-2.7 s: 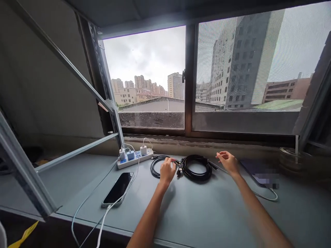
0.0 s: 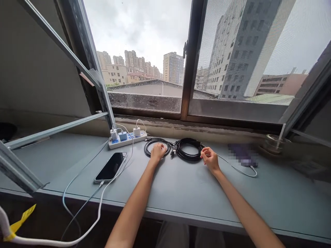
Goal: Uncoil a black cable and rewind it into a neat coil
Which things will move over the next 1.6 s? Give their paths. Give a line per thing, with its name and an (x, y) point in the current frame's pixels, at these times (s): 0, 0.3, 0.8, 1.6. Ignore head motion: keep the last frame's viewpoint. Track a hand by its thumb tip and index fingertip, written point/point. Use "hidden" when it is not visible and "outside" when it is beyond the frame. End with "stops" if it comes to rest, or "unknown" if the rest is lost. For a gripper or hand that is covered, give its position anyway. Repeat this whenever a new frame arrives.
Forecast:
left hand: (166, 146)/(164, 149) (165, 146)/(163, 148) (164, 146)/(162, 148) (164, 153)/(161, 153)
right hand: (199, 149)/(200, 152) (192, 156)/(195, 156) (190, 163)/(190, 163) (190, 159)/(189, 160)

